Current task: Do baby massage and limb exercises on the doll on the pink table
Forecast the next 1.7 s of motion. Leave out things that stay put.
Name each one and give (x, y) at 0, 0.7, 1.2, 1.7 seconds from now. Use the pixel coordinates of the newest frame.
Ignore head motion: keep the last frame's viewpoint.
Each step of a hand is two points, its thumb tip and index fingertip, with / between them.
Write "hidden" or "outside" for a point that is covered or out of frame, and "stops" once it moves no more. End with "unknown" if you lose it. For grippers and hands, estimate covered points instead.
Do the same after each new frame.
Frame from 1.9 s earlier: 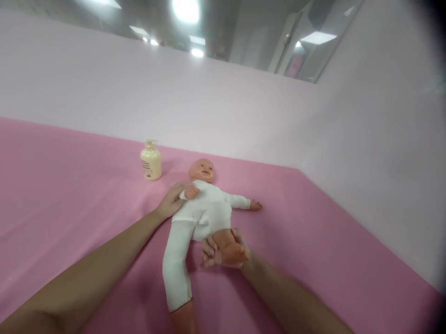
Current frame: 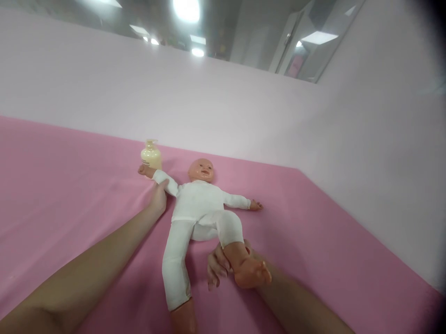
left hand: (168, 180)/(167, 175) (183, 195)/(195, 188) (175, 182)/(171, 177) (174, 182)/(169, 176)
right hand: (247, 248)/(228, 265) (229, 215)/(218, 228) (232, 293)/(214, 290) (242, 300)/(223, 294)

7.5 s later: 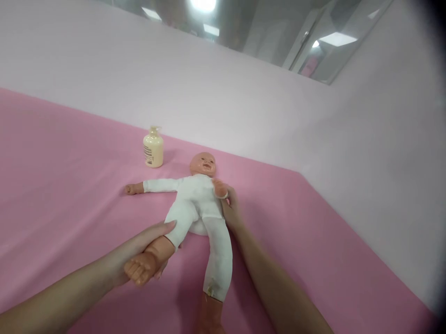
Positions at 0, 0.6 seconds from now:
left hand: (170, 219)/(175, 239) (174, 230)/(180, 257)
right hand: (221, 194)/(219, 184) (232, 190)/(237, 181)

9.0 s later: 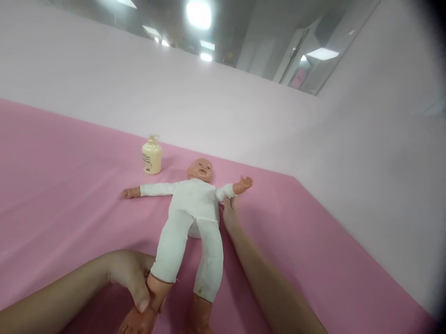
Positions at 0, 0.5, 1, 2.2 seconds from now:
left hand: (139, 316)/(161, 306) (161, 283)/(167, 288) (181, 259)/(166, 277) (177, 293)/(174, 291)
right hand: (226, 194)/(228, 186) (226, 195)/(228, 184) (212, 202)/(213, 192) (237, 195)/(232, 192)

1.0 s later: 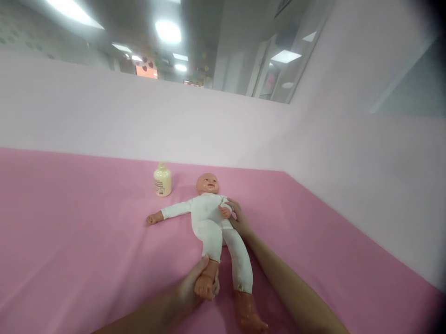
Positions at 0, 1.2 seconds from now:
left hand: (221, 266)/(211, 284) (224, 293)/(219, 294)
right hand: (226, 212)/(225, 204) (245, 202)/(238, 199)

